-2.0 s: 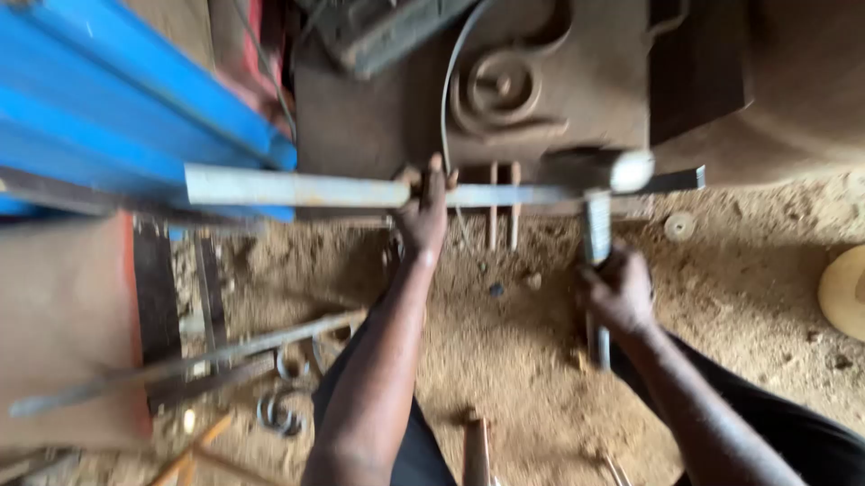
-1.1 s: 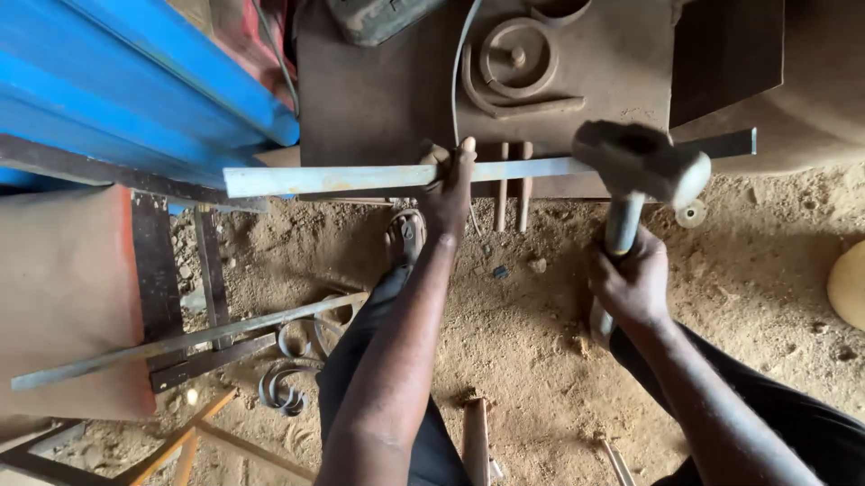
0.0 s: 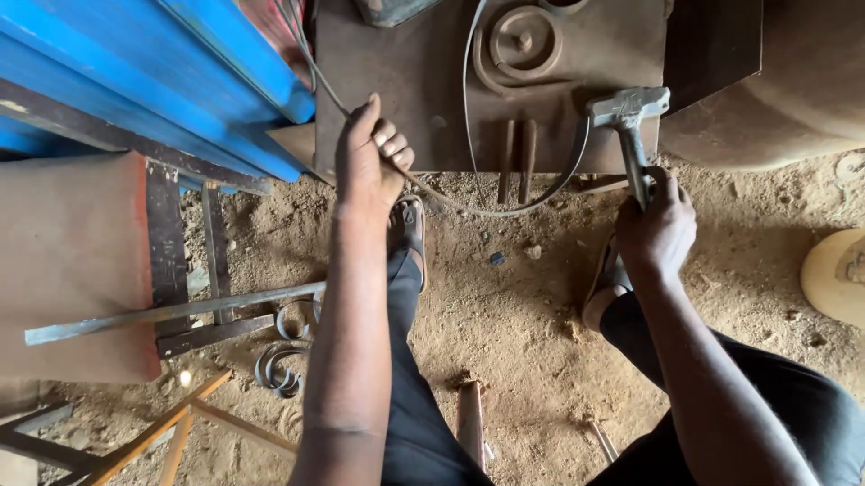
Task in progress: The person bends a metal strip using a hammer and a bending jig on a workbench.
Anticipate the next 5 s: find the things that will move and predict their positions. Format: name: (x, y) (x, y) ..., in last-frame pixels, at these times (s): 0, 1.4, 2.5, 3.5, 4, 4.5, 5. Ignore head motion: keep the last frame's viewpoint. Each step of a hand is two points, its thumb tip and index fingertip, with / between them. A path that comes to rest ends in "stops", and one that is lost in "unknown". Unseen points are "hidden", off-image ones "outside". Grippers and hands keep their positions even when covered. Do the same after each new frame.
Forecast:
steel sledge hammer: (631, 143) (613, 171) (608, 170) (687, 267) (772, 318) (657, 229) (640, 221)
flat curved metal strip: (430, 193) (542, 225) (530, 181) stops
left hand: (373, 94)/(371, 124) (506, 234)/(503, 233) (474, 184)/(468, 176) (476, 183)/(477, 179) (475, 175)/(473, 172) (474, 180)/(471, 176) (479, 180)/(472, 181)
right hand: (638, 202)/(648, 175) (628, 249)/(621, 225) (599, 258)/(617, 242) (633, 339)/(644, 339) (707, 321)/(711, 320) (609, 300)/(617, 295) (605, 280)/(608, 287)

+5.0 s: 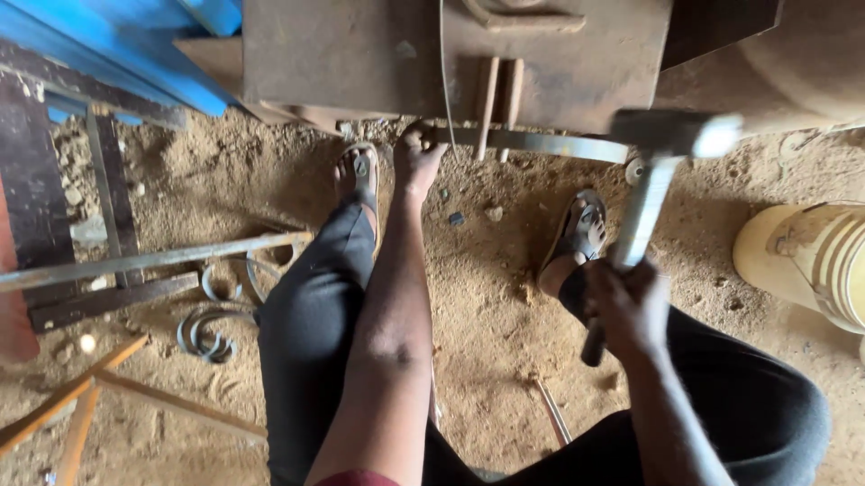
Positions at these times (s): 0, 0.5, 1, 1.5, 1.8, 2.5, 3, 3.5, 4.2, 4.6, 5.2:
steel sledge hammer: (649, 198) (635, 213) (739, 213) (719, 204) (711, 206) (665, 197) (676, 193) (713, 192) (693, 187) (676, 190) (694, 207)
flat curved metal strip: (507, 139) (499, 145) (501, 141) (502, 143) (521, 132) (524, 135) (526, 124) (513, 103) (498, 143) stops
left hand: (450, 131)/(443, 131) (438, 136)/(434, 136) (451, 131)/(449, 127) (452, 128)/(445, 130) (473, 135)/(473, 134) (479, 132)/(475, 120) (481, 157)/(479, 155) (468, 130)/(469, 137) (478, 127)/(473, 124) (466, 123)/(459, 139) (454, 132)/(461, 140)
right hand: (595, 261)/(599, 268) (578, 269)/(584, 271) (632, 274)/(647, 270) (625, 270)/(635, 267) (619, 265)/(631, 263) (596, 269)/(607, 269) (605, 262)/(615, 263) (624, 264)/(635, 265) (614, 261)/(626, 263) (607, 264)/(617, 264) (608, 270)/(611, 271)

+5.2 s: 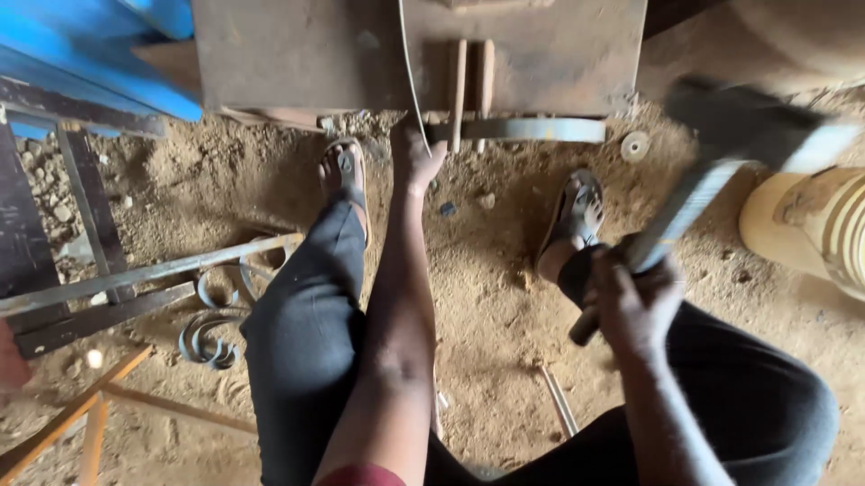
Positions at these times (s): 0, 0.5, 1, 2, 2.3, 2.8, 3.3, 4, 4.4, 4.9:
steel sledge hammer: (693, 192) (742, 218) (774, 232) (720, 190) (726, 188) (717, 185) (645, 100) (655, 86) stops
flat curved metal strip: (484, 128) (492, 110) (487, 123) (479, 127) (474, 130) (466, 146) (468, 128) (476, 136) (486, 133) (486, 134)
left hand: (437, 119)/(445, 127) (447, 109)/(452, 129) (451, 115)/(446, 136) (447, 128)/(432, 120) (442, 129)/(419, 121) (437, 149)/(403, 136) (433, 128)/(415, 114) (436, 120)/(433, 145) (447, 124)/(445, 120) (440, 121)/(444, 122)
right hand: (604, 261)/(607, 263) (618, 253)/(620, 262) (642, 258)/(654, 264) (610, 259)/(623, 258) (620, 256)/(636, 252) (617, 257)/(629, 256) (658, 163)/(672, 135) (590, 140)/(560, 134) (546, 152)/(568, 104) (526, 133)/(534, 120)

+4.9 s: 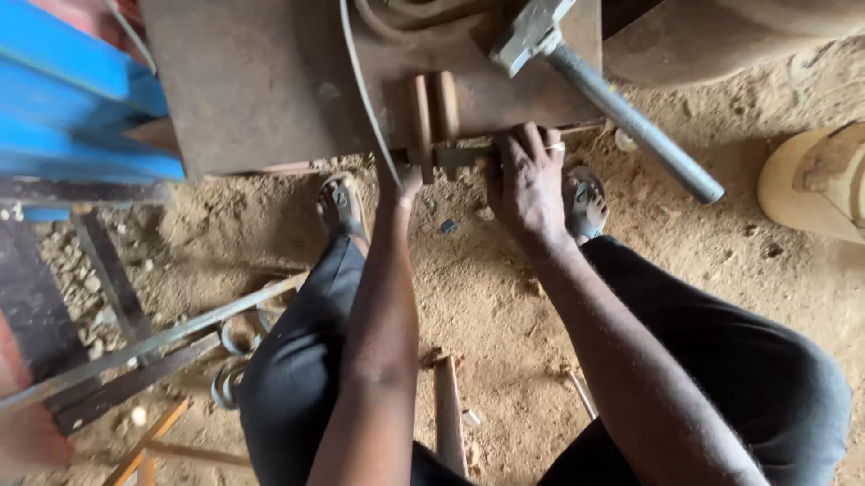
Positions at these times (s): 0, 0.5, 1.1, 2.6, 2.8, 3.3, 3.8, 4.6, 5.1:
steel sledge hammer: (604, 97) (604, 97) (604, 97) (626, 215) (720, 249) (718, 213) (715, 231) (671, 215) (652, 216)
flat curved metal strip: (457, 157) (459, 164) (464, 152) (475, 148) (476, 146) (462, 151) (456, 155) (446, 168) (446, 163)
left hand: (416, 148)/(421, 148) (419, 133)/(422, 134) (448, 137)/(450, 156) (436, 140)/(441, 139) (436, 138)/(442, 141) (427, 147)/(436, 146) (425, 131)/(434, 136) (428, 169)/(448, 180) (437, 146)/(439, 155)
right hand: (487, 156)/(493, 142) (480, 179)/(504, 169) (512, 165)/(513, 145) (600, 290)/(607, 299) (626, 303)/(657, 284) (637, 263)/(651, 257) (628, 278)/(635, 277) (611, 278)/(622, 274) (602, 278)/(613, 272)

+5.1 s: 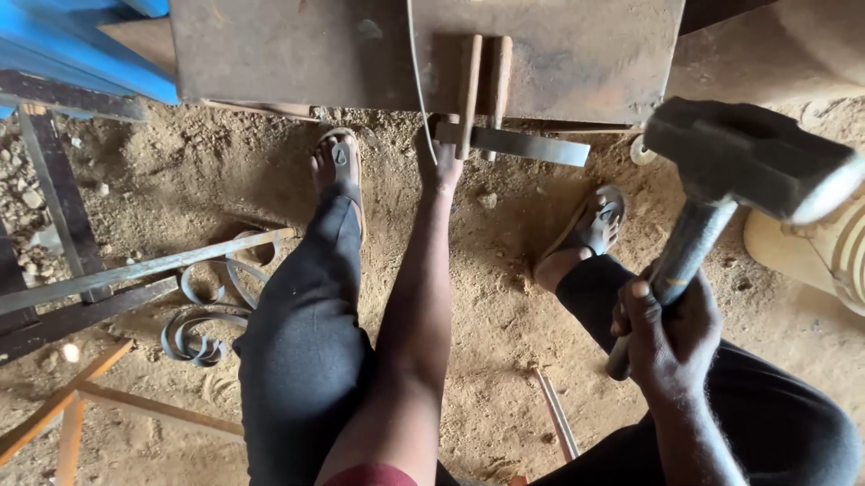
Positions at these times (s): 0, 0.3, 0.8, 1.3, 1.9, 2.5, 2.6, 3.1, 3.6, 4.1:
steel sledge hammer: (700, 227) (731, 268) (766, 252) (683, 232) (613, 203) (720, 226) (714, 244) (615, 215) (547, 209) (629, 192)
flat curved metal strip: (466, 135) (463, 124) (465, 122) (490, 130) (508, 141) (541, 145) (543, 141) (562, 142) (566, 145) (555, 136)
left hand: (460, 115)/(459, 126) (464, 121)/(462, 125) (474, 119)/(473, 125) (470, 127)/(466, 120) (486, 128)/(491, 139) (504, 132)/(509, 134) (504, 128)/(507, 131) (508, 131)/(510, 133) (511, 132)/(511, 128) (507, 133)/(510, 140)
right hand: (637, 283)/(647, 278) (617, 273)/(629, 270) (627, 265)/(633, 265) (599, 262)/(591, 255) (581, 266)/(582, 246) (620, 275)/(619, 296) (579, 264)/(585, 275) (573, 252)/(580, 273) (558, 262)/(566, 258) (592, 260)/(603, 265)

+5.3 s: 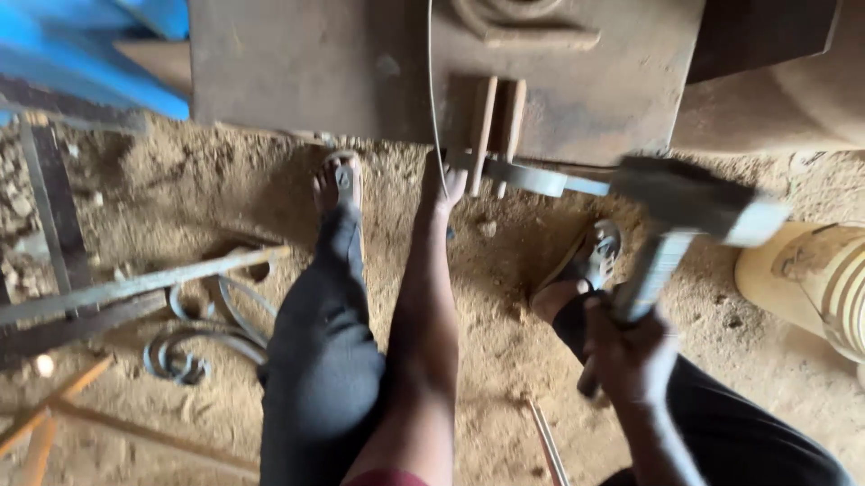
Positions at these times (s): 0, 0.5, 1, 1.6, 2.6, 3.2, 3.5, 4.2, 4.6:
steel sledge hammer: (662, 250) (669, 242) (611, 237) (660, 220) (752, 263) (771, 278) (603, 242) (675, 228) (658, 221)
flat curved metal strip: (520, 175) (529, 170) (534, 171) (557, 163) (484, 156) (467, 165) (464, 169) (473, 160) (477, 176)
left hand: (472, 141)/(471, 149) (483, 150)/(485, 165) (512, 158)/(512, 152) (518, 151)/(522, 153) (463, 134)/(459, 140) (458, 144)/(465, 150) (454, 143)/(458, 148) (471, 137)/(475, 138) (462, 140)/(472, 155)
right hand: (593, 300)/(600, 306) (597, 295)/(603, 302) (583, 292)/(593, 296) (611, 287)/(616, 293) (654, 290)/(654, 303) (640, 298)/(649, 305) (571, 302)/(571, 297) (609, 285)/(618, 287) (602, 283)/(610, 289)

